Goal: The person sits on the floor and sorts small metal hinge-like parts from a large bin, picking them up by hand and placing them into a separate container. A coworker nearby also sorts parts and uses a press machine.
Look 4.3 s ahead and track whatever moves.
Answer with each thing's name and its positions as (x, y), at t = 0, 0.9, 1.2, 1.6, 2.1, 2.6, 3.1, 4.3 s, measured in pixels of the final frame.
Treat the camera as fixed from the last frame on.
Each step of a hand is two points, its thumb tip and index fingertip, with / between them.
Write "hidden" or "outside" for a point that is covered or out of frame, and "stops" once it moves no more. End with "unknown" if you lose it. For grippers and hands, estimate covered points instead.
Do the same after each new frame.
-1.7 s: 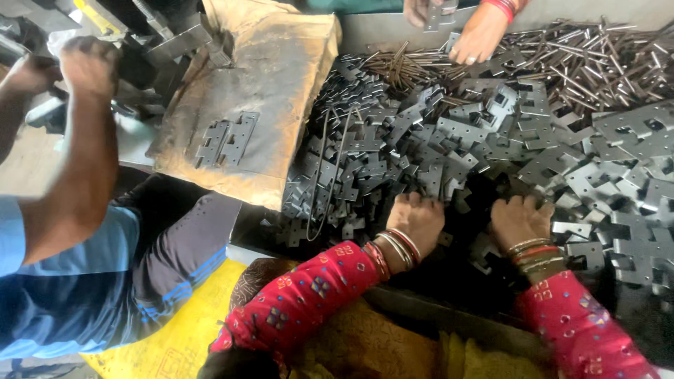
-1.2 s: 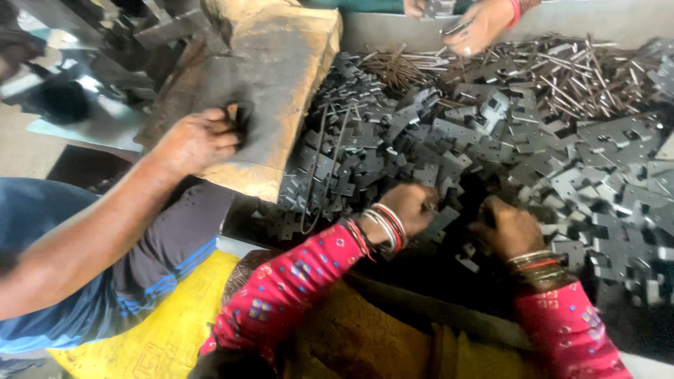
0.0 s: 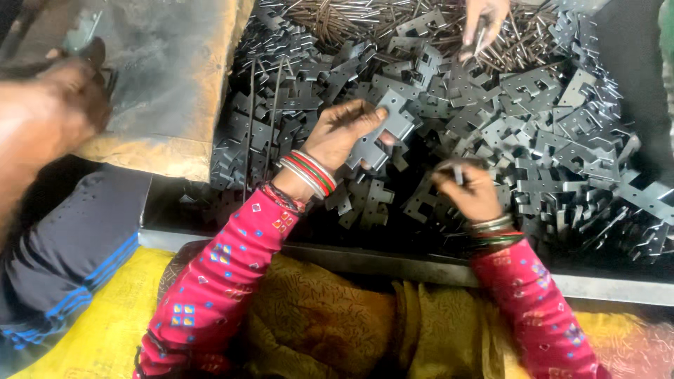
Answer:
notched steel hinge leaf: (381, 126) (395, 128) (352, 89) (180, 35) (136, 99) (136, 99) hidden hidden
notched steel hinge leaf: hidden hidden hidden (446, 156) (446, 178) (522, 209) hidden hidden
left hand: (381, 115)/(385, 123) (382, 158)/(382, 121) (343, 124)/(342, 86) (169, 50)/(174, 45) (325, 98)/(317, 89) (386, 195)/(387, 185) (390, 205)/(389, 201) (377, 159)/(379, 137)
right hand: (437, 181)/(437, 172) (417, 213)/(414, 192) (414, 211)/(422, 188) (473, 168)/(476, 163) (478, 170)/(488, 173) (560, 171)/(526, 174) (434, 228)/(428, 223) (438, 173)/(449, 157)

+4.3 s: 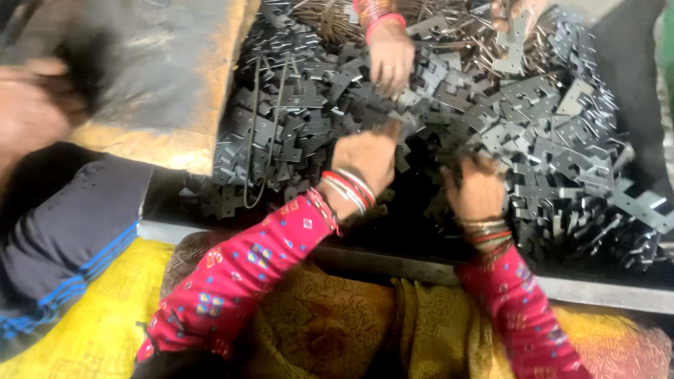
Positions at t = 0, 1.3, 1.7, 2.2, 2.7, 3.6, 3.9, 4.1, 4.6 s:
notched steel hinge leaf: hidden (486, 179) (462, 194) (437, 210) (467, 205) (428, 199) (453, 200) (455, 214) (397, 123)
notched steel hinge leaf: hidden hidden hidden (399, 156) (439, 174) (404, 196) (406, 180) (400, 144) (399, 119)
left hand: (382, 155)/(386, 134) (388, 197)/(387, 191) (377, 180)/(379, 177) (389, 140)/(394, 135) (431, 180)/(428, 153) (410, 179)/(393, 172) (400, 159)/(394, 138) (390, 123)/(393, 116) (379, 142)/(375, 136)
right hand: (441, 173)/(452, 158) (497, 164)/(488, 153) (417, 239)/(417, 226) (426, 224)/(429, 209) (489, 178)/(471, 174) (413, 208)/(411, 194) (445, 192)/(440, 180) (468, 190)/(458, 177) (457, 167)/(437, 160)

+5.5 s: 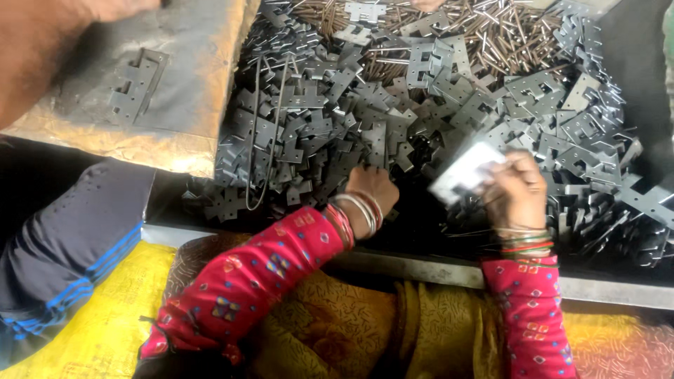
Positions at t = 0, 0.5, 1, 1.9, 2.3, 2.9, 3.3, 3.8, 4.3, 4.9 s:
notched steel hinge leaf: (465, 174) (477, 175) (488, 177) (356, 69) (325, 49) (125, 32) (133, 48) (142, 68) hidden hidden
notched steel hinge leaf: hidden (403, 114) (412, 130) (351, 67) (321, 47) (122, 30) (127, 46) (133, 66) hidden hidden
notched steel hinge leaf: hidden hidden hidden hidden (489, 167) (495, 159) (477, 170) (527, 172) (517, 175) (506, 179)
notched steel hinge leaf: hidden hidden hidden hidden hidden hidden hidden hidden (388, 174) (399, 114)
left hand: (377, 197)/(377, 195) (387, 130)/(391, 104) (400, 104)/(418, 124) (344, 89)/(343, 68) (301, 69)/(305, 49) (116, 50)/(120, 48) (165, 13)/(149, 12) (386, 203)/(386, 201) (377, 157)/(385, 141) (401, 113)/(410, 111)
right hand: (495, 170)/(497, 165) (394, 219)/(400, 217) (462, 191)/(461, 176) (485, 188)/(490, 171) (500, 167)/(507, 167) (519, 169)/(531, 169) (519, 176)/(525, 165) (504, 184)/(497, 172) (403, 197)/(408, 187) (521, 153)/(511, 154)

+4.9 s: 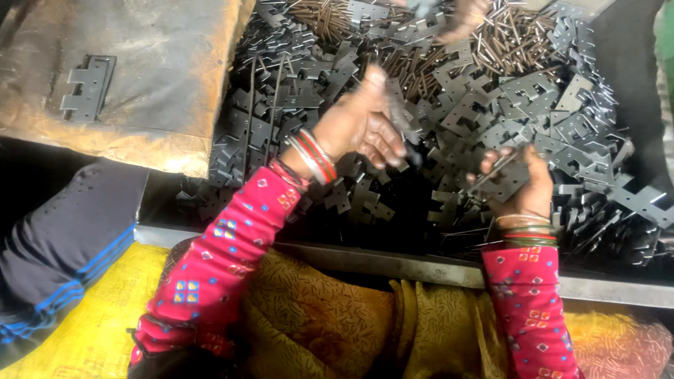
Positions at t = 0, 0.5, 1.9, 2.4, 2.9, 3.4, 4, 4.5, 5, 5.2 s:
notched steel hinge leaf: (503, 177) (428, 166) (146, 76) (146, 76) (146, 76) (146, 76) hidden hidden hidden hidden
notched steel hinge leaf: (398, 114) (420, 164) (136, 75) (136, 75) (136, 75) (136, 75) hidden hidden hidden hidden
notched steel hinge leaf: hidden hidden (505, 193) (501, 188) (497, 183) (426, 157) hidden hidden (164, 59) (164, 59)
notched steel hinge leaf: hidden hidden hidden (397, 151) (398, 105) (420, 158) (315, 39) (227, 49) (143, 58) (143, 58)
notched steel hinge leaf: hidden hidden hidden hidden hidden hidden (457, 170) (461, 173) (517, 169) (481, 184)
left hand: (398, 114)/(407, 112) (415, 182)/(409, 165) (388, 212)/(389, 211) (392, 135)/(390, 133) (396, 112)/(397, 98) (410, 162)/(409, 151) (297, 67)/(299, 37) (229, 27)/(213, 7) (380, 213)/(379, 211) (306, 159)/(311, 158)
right hand: (515, 153)/(506, 155) (435, 165)/(419, 167) (531, 158)/(500, 162) (403, 214)/(399, 207) (508, 157)/(498, 155) (437, 188)/(435, 179) (485, 175)/(484, 176) (494, 174)/(495, 166) (499, 174)/(490, 174) (424, 209)/(430, 201)

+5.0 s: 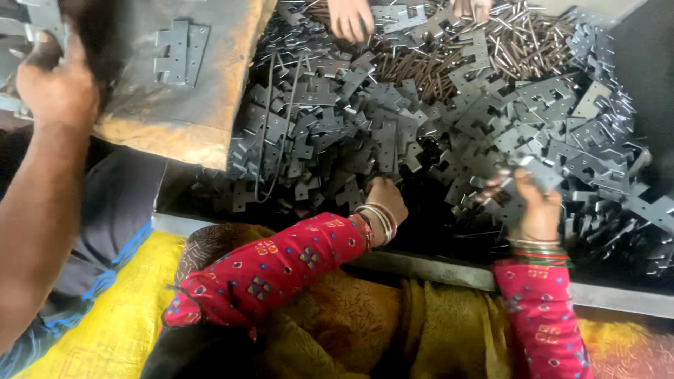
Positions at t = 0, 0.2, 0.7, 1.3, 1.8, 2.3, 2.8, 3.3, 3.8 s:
notched steel hinge leaf: (535, 173) (496, 186) (430, 210) (532, 193) (471, 209) (449, 175) (357, 67) (246, 67) (138, 67)
notched steel hinge leaf: hidden hidden hidden (428, 171) (446, 179) (441, 170) (352, 65) (235, 69) (124, 73)
metal hinge pin: hidden hidden hidden (525, 182) (459, 185) hidden hidden hidden hidden
left hand: (392, 211)/(391, 210) (322, 155)/(326, 155) (393, 215)/(390, 208) (423, 174)/(415, 161) (448, 187)/(431, 167) (448, 189)/(435, 180) (347, 97)/(348, 95) (142, 56)/(134, 47) (339, 74)/(327, 65)
right hand: (516, 177)/(507, 177) (438, 210)/(444, 202) (436, 225)/(436, 209) (551, 171)/(536, 170) (481, 184)/(460, 177) (480, 181)/(454, 175) (397, 236)/(408, 218) (405, 231)/(416, 213) (407, 223)/(414, 207)

